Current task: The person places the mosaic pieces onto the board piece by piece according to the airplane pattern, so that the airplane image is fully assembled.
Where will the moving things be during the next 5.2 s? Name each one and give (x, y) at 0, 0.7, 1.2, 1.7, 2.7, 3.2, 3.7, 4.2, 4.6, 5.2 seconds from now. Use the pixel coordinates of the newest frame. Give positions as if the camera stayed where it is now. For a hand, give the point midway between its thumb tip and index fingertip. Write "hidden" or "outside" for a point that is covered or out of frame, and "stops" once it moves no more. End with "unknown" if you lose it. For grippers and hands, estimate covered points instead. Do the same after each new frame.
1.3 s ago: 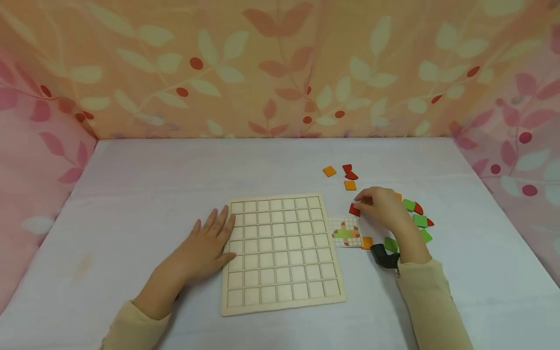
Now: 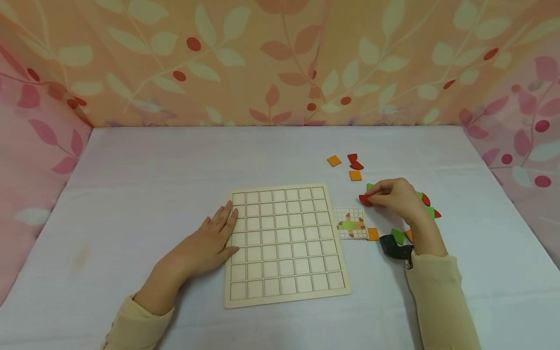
red quarter-circle tile: (364, 200) (340, 195) (314, 193) (289, 202) (280, 208) stops
right hand: (367, 198) (344, 193) (316, 190) (290, 199) (280, 204) (279, 203) (281, 202) (284, 202) stops

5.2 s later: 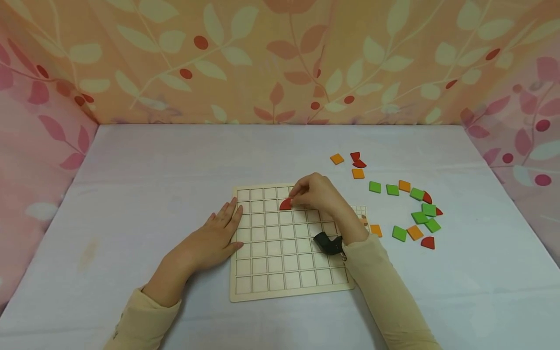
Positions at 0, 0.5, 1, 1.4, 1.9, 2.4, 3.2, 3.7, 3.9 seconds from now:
orange square tile: (376, 230) (376, 230) (376, 230) (376, 230) (376, 230) (376, 228) (382, 214) (350, 197) (331, 198)
right hand: (289, 201) (297, 198) (359, 199) (378, 224) (373, 228) (377, 228) (384, 212) (352, 196) (333, 198)

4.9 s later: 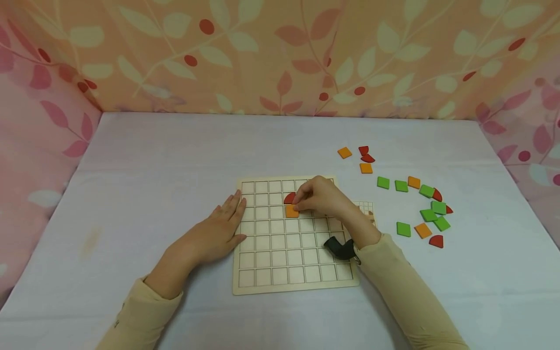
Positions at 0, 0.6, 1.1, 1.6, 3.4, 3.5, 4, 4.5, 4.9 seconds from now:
red quarter-circle tile: (437, 195) (437, 195) (437, 195) (437, 195) (437, 195) (439, 195) (440, 194) (443, 189) (434, 184)
right hand: (293, 209) (292, 205) (294, 208) (339, 196) unknown

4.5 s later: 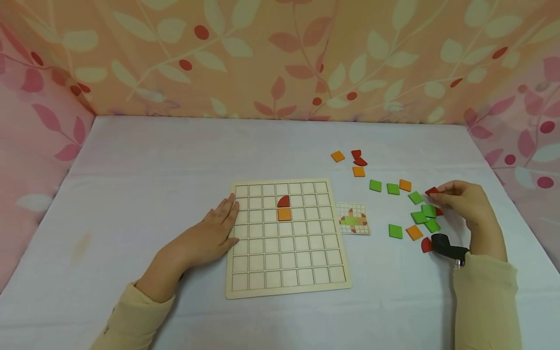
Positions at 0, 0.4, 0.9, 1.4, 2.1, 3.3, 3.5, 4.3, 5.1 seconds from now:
red quarter-circle tile: (431, 192) (423, 186) (397, 185) (371, 184) (327, 190) (260, 226) (256, 228) stops
right hand: (433, 193) (426, 187) (398, 184) (375, 182) (331, 188) (261, 223) (256, 225) (255, 228) (279, 218)

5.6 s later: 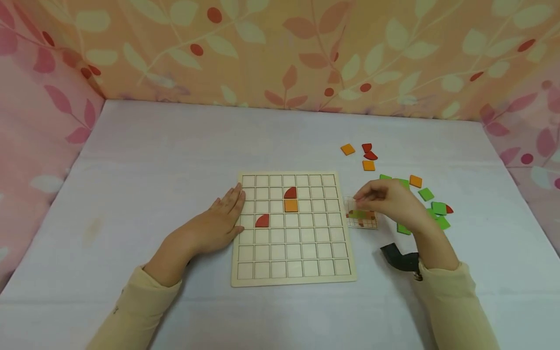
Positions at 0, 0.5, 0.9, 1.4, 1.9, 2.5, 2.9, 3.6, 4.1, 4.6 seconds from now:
green square tile: (403, 228) (403, 228) (404, 226) (402, 226) (399, 222) (390, 212) (376, 209) (340, 212) (315, 213) (288, 215)
right hand: (356, 204) (400, 219) (405, 226) (404, 228) (400, 223) (394, 212) (379, 209) (341, 212) (316, 213) (290, 214)

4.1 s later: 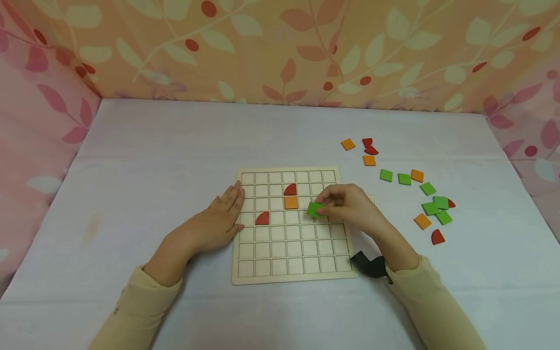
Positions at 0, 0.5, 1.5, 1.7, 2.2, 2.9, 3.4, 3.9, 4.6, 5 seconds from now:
green square tile: (315, 210) (288, 212) (277, 219) stops
right hand: (316, 210) (290, 211) (279, 217) (280, 217) (282, 216) (315, 199) (359, 180) (390, 172) (389, 177) (391, 178)

